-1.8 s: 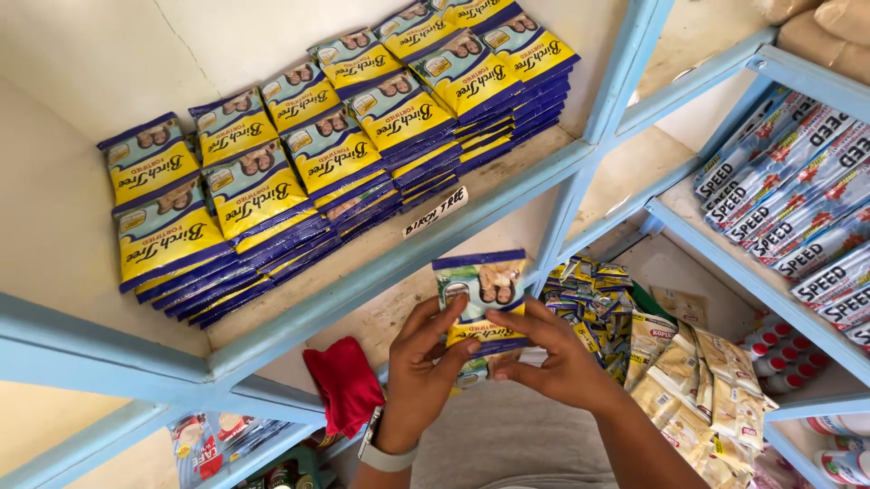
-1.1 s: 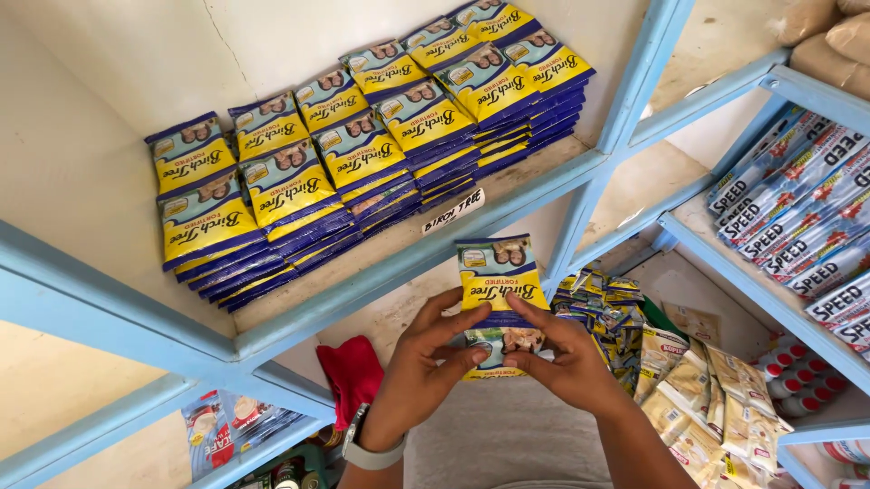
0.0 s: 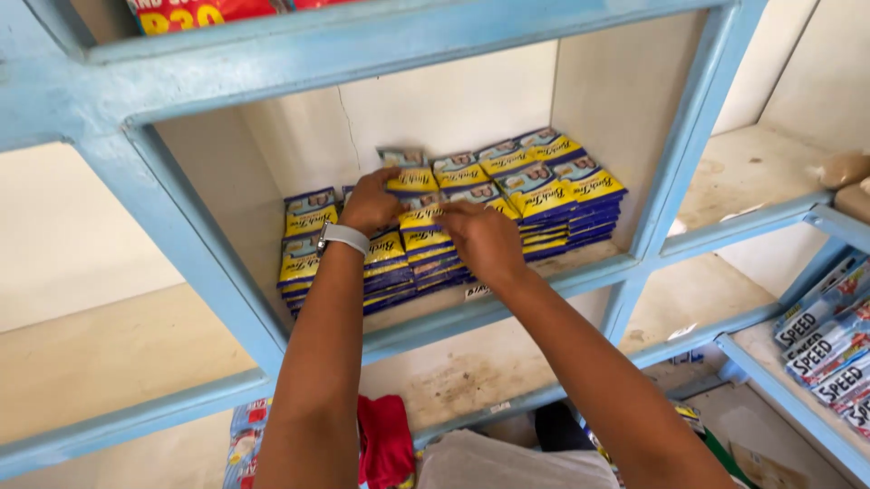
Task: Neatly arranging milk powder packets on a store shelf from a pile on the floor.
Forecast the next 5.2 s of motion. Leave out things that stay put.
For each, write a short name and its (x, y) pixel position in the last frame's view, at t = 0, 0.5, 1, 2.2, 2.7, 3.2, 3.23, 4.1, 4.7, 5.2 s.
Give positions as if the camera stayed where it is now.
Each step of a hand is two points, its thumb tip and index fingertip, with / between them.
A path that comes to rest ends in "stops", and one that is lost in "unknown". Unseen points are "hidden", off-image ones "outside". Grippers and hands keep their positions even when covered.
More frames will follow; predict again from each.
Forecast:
yellow and blue Birch Tree twin sachet: hidden hidden hidden hidden hidden hidden hidden (714, 468) (655, 480) (608, 447)
left hand: (409, 204)/(403, 168) (449, 203)/(438, 174) (449, 194)/(437, 171) (581, 482)/(599, 473) outside outside outside outside (635, 474)/(635, 457) (580, 437)/(579, 429)
right hand: (450, 227)/(436, 217) (441, 251)/(447, 214) (438, 258)/(445, 211) (708, 399)/(712, 376) outside (650, 462)/(647, 463) (650, 458)/(648, 460) (720, 486)/(708, 468) (717, 477)/(697, 467) (612, 461)/(622, 418)

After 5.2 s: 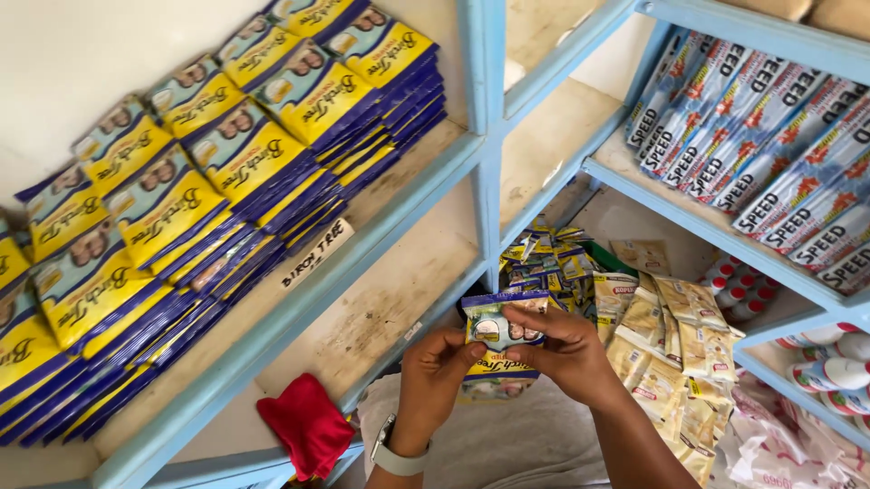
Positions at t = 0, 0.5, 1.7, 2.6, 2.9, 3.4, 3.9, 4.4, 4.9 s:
yellow and blue Birch Tree twin sachet: (503, 350) (469, 353) (124, 239) (57, 224) (63, 229) (52, 198) stops
left hand: (478, 348)/(476, 340) (454, 346)/(452, 332) (163, 265)/(73, 193) (84, 195)/(69, 171) (133, 171)/(106, 157) (107, 147)/(72, 122) (512, 302)/(518, 228) (542, 380)/(545, 372) (529, 359)/(536, 354)
right hand: (513, 355)/(509, 313) (487, 386)/(477, 328) (284, 320)/(234, 310) (111, 286)/(64, 253) (135, 284)/(95, 243) (172, 261)/(121, 224) (558, 229)/(550, 207) (551, 339)/(553, 333) (535, 360)/(557, 355)

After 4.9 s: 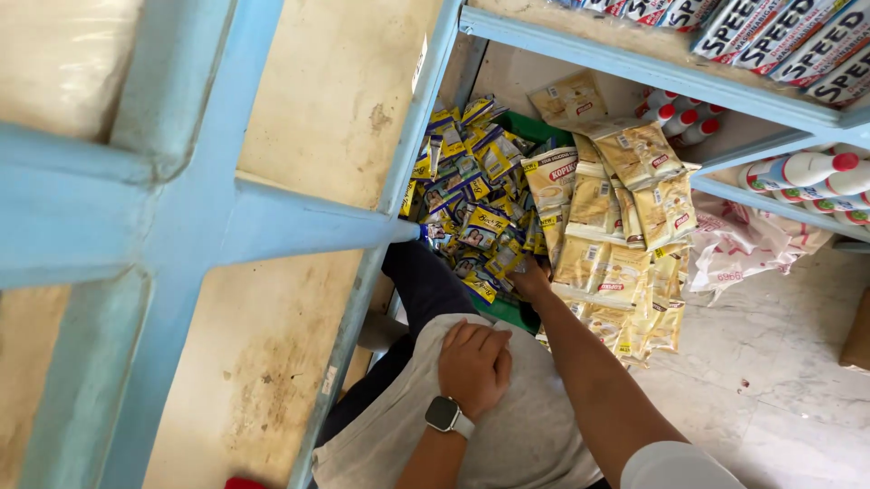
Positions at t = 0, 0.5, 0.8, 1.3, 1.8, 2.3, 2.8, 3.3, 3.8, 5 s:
yellow and blue Birch Tree twin sachet: hidden hidden (484, 253) (523, 302) (539, 346) (522, 364) (475, 424) outside outside outside
left hand: (503, 347)/(508, 335) (504, 344)/(509, 334) (508, 347)/(509, 336) (496, 286)/(489, 246) (535, 406)/(545, 353) (514, 447)/(530, 415) outside outside outside outside
right hand: (506, 272)/(527, 251) (509, 264)/(530, 247) (507, 281)/(511, 262) (549, 459)/(543, 412) (592, 365)/(606, 350) (563, 281)/(583, 222) (511, 332)/(508, 325) (394, 463)/(365, 478) outside outside

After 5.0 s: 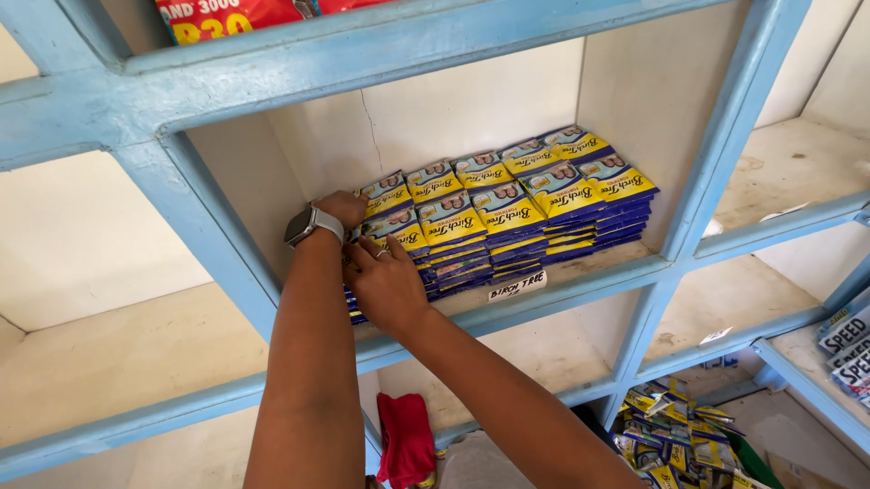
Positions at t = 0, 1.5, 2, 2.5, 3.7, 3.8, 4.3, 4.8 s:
yellow and blue Birch Tree twin sachet: hidden hidden hidden hidden outside outside outside (701, 486)
left hand: (365, 194)/(353, 200) (625, 376)/(638, 355) outside outside outside/(761, 475) outside outside outside
right hand: (359, 278)/(346, 262) outside outside outside outside outside (819, 456)/(831, 438) (755, 447)/(733, 437)

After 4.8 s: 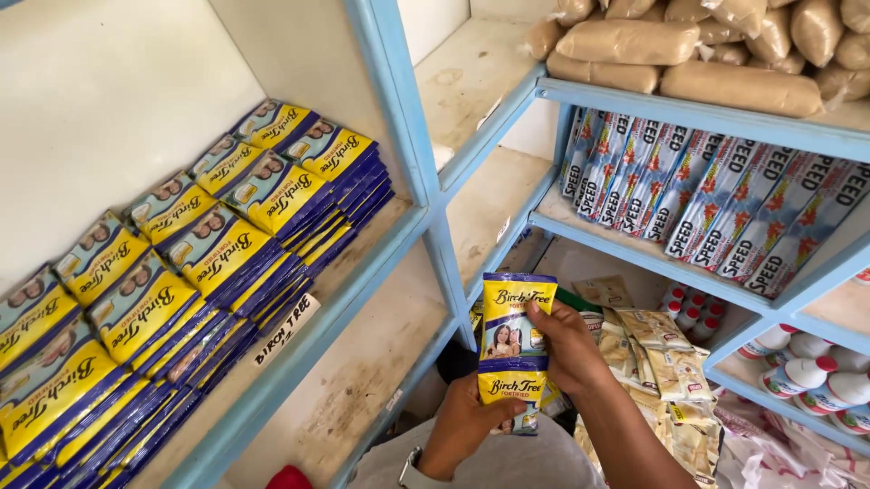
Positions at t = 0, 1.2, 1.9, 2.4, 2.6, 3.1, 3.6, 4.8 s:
yellow and blue Birch Tree twin sachet: (514, 360) (486, 264) (346, 144) (319, 117) (314, 110) (314, 123) (307, 121) (321, 117)
left hand: (523, 404)/(521, 390) (446, 284)/(440, 270) (322, 153)/(306, 121) (300, 127)/(287, 118) (302, 104)/(296, 100) (310, 125)/(305, 110) (316, 122)/(297, 100) (441, 272)/(454, 235)
right hand: (531, 305)/(518, 305) (565, 281)/(584, 261) (416, 225)/(415, 188) (362, 174)/(371, 133) (351, 173)/(362, 126) (304, 197)/(310, 134) (308, 207)/(312, 145) (569, 421)/(563, 392)

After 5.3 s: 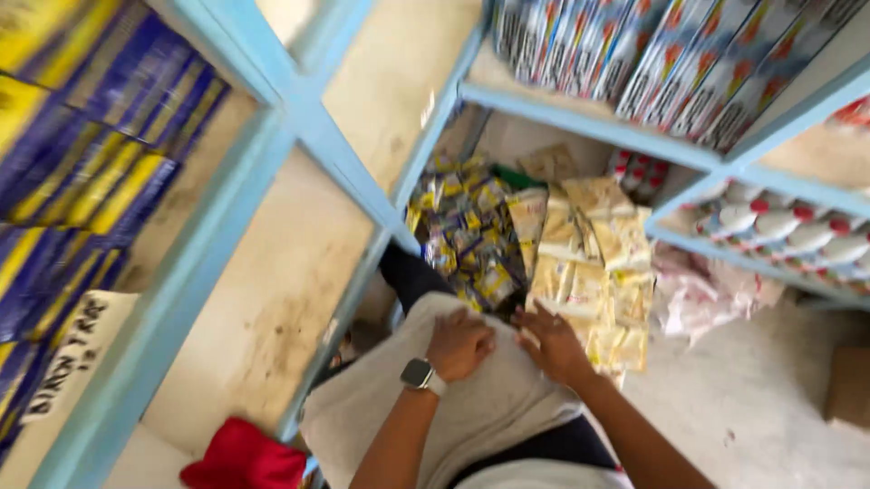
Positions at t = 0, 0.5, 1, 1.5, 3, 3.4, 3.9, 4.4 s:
yellow and blue Birch Tree twin sachet: hidden hidden (508, 199) (518, 200) (422, 359) (377, 411) (442, 326) (467, 266)
left hand: (493, 333)/(498, 319) (494, 327)/(499, 316) (492, 341)/(497, 331) (495, 336)/(501, 320) (381, 373)/(377, 345) (281, 379)/(300, 364) (413, 406)/(392, 348) (400, 422)/(382, 378)
right hand: (515, 344)/(511, 321) (509, 227)/(506, 227) (503, 202)/(500, 207) (533, 210)/(520, 203) (450, 321)/(439, 313) (411, 400)/(403, 362) (466, 299)/(454, 285) (495, 252)/(482, 239)

